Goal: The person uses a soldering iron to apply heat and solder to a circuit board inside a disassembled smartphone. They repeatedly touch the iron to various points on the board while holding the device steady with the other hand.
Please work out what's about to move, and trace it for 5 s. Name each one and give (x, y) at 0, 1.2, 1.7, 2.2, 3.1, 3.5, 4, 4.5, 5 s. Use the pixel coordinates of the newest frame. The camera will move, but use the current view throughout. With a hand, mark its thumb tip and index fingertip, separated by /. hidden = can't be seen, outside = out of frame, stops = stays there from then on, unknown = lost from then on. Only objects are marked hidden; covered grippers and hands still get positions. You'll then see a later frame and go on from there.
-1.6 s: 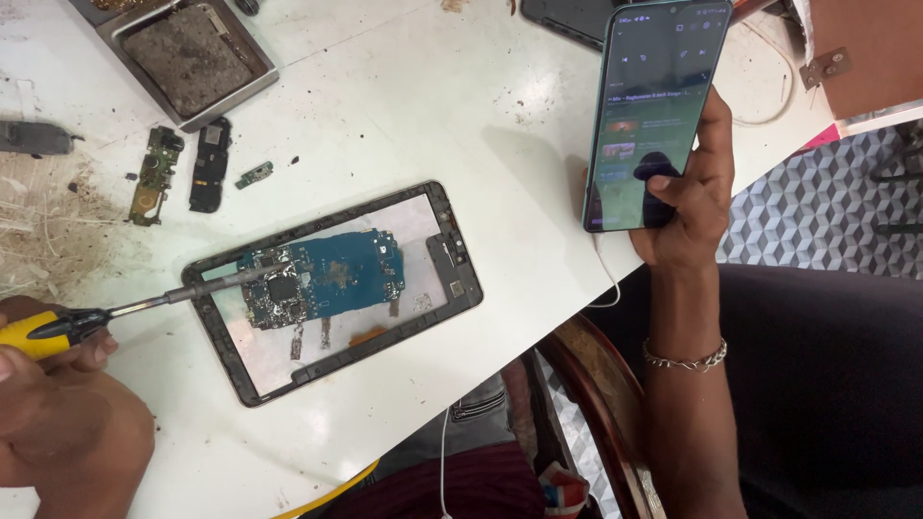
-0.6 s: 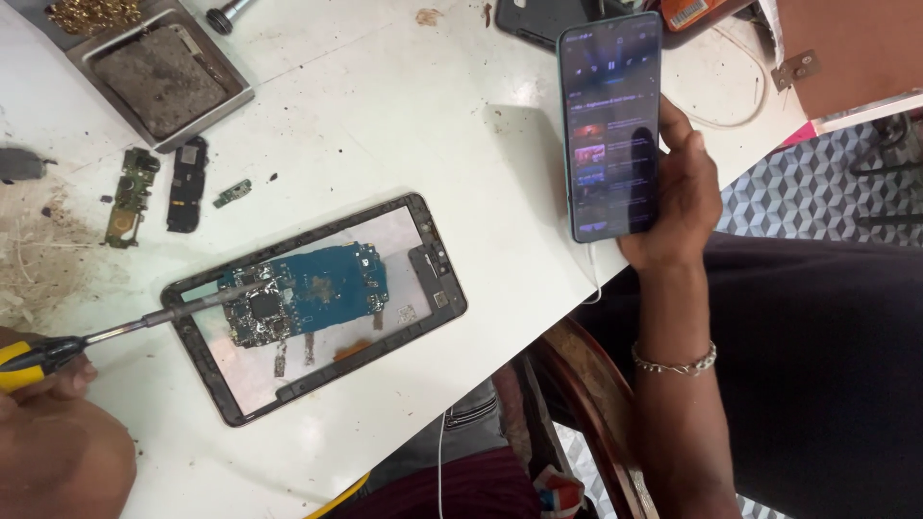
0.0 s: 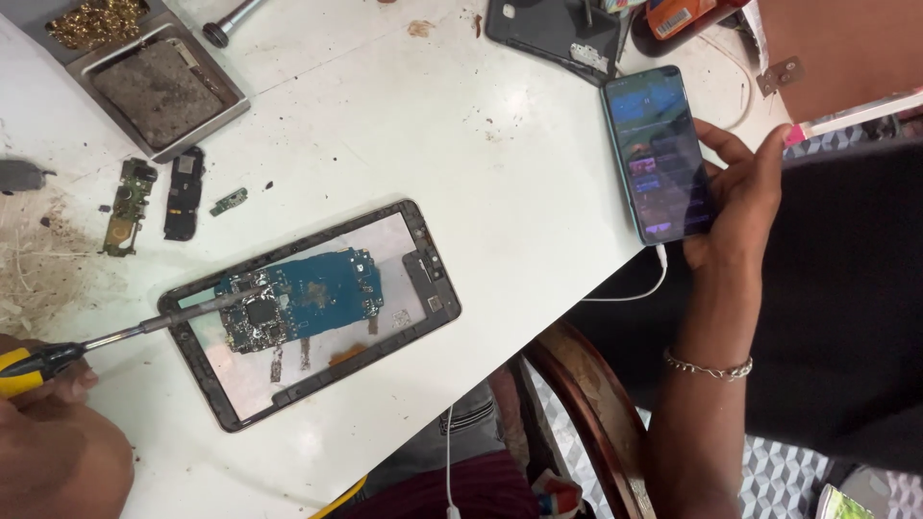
yellow soldering iron: (20, 371) outside outside (318, 445) (479, 158) (403, 106) (403, 119) (396, 123) (395, 124)
teal smartphone: (658, 156) (689, 146) stops
black disassembled phone frame: (310, 314) (310, 314) (310, 314) (310, 314) (319, 334) (327, 320) stops
left hand: (4, 398)/(63, 380) outside/(3, 383) outside outside (239, 406)/(153, 306) (271, 400)/(193, 306) (273, 390)/(192, 309) stops
right hand: (796, 134)/(691, 130) (518, 257)/(542, 235) (193, 485)/(145, 471) (310, 387)/(300, 357) (509, 120)/(476, 156) (411, 45)/(399, 93) (418, 62)/(400, 107) (412, 65)/(394, 110) (412, 66)/(396, 116)

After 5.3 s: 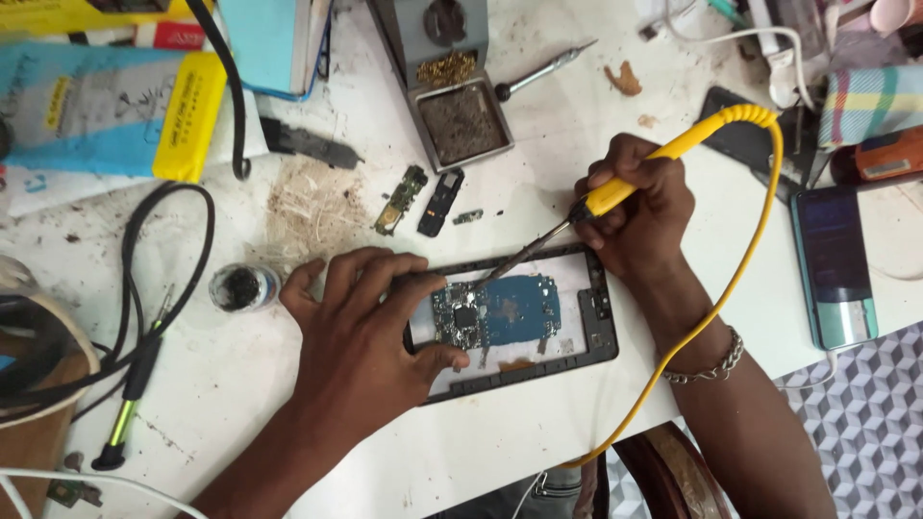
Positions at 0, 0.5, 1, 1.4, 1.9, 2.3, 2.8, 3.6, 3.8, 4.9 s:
yellow soldering iron: (611, 195) (612, 195) (616, 195) (616, 199) (619, 203) (621, 202) (611, 201) (610, 201) (616, 199) (627, 220)
blue circuit board: (496, 311) (496, 314) (497, 314) (497, 317) (493, 313) (493, 313) (490, 307) (487, 318) (488, 311) (498, 336)
left hand: (468, 363)/(434, 282) (470, 364)/(429, 284) (476, 372)/(428, 286) (480, 377)/(429, 287) (421, 329)/(372, 307) (396, 292)/(366, 305) (442, 338)/(425, 276) (454, 371)/(443, 271) (456, 369)/(444, 278) (462, 405)/(474, 312)
right hand: (634, 158)/(617, 185) (636, 166)/(626, 189) (639, 169)/(626, 184) (640, 173)/(628, 186) (650, 170)/(623, 193) (653, 173)/(622, 195) (638, 170)/(609, 190) (642, 175)/(608, 189) (646, 179)/(610, 191) (656, 199)/(643, 211)

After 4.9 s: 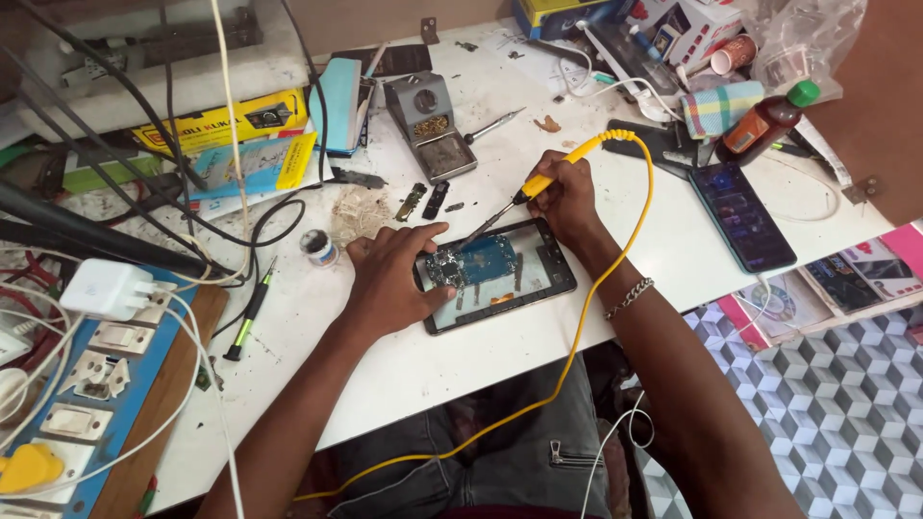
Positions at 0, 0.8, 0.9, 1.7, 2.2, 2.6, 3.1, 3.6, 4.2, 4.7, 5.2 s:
yellow soldering iron: (538, 185) (528, 184) (529, 187) (533, 182) (535, 179) (530, 180) (518, 181) stops
blue circuit board: (472, 264) (465, 266) (465, 261) (457, 260) (457, 260) (451, 259) stops
left hand: (450, 298)/(444, 228) (447, 299)/(420, 201) (442, 274)/(413, 195) (378, 229)/(395, 227) (374, 245)/(391, 248) (421, 277)/(410, 213) (424, 287)/(415, 210) (425, 288)/(414, 203) (424, 292)/(405, 195) stops
right hand: (549, 167)/(545, 177) (538, 171)/(532, 181) (538, 172)/(529, 182) (546, 165)/(532, 179) (547, 160)/(530, 177) (544, 160)/(527, 176) (530, 164)/(511, 182) (535, 162)/(515, 181) (529, 168)/(512, 182) stops

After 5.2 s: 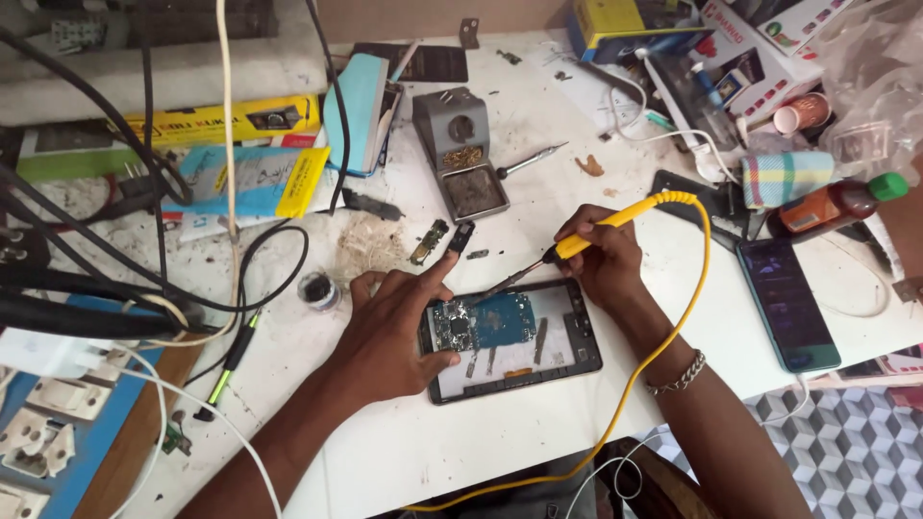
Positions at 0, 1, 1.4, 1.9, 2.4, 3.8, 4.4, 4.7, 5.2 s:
left hand: (456, 368)/(450, 252) (475, 381)/(448, 280) (474, 378)/(449, 282) (462, 370)/(453, 261) stops

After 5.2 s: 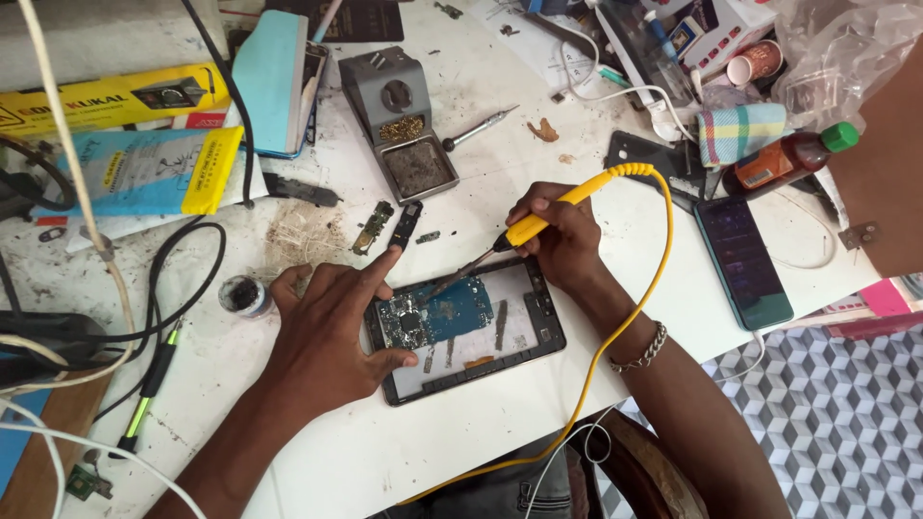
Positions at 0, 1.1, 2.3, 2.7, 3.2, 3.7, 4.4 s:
left hand: (415, 368)/(395, 251) (395, 360)/(377, 239) stops

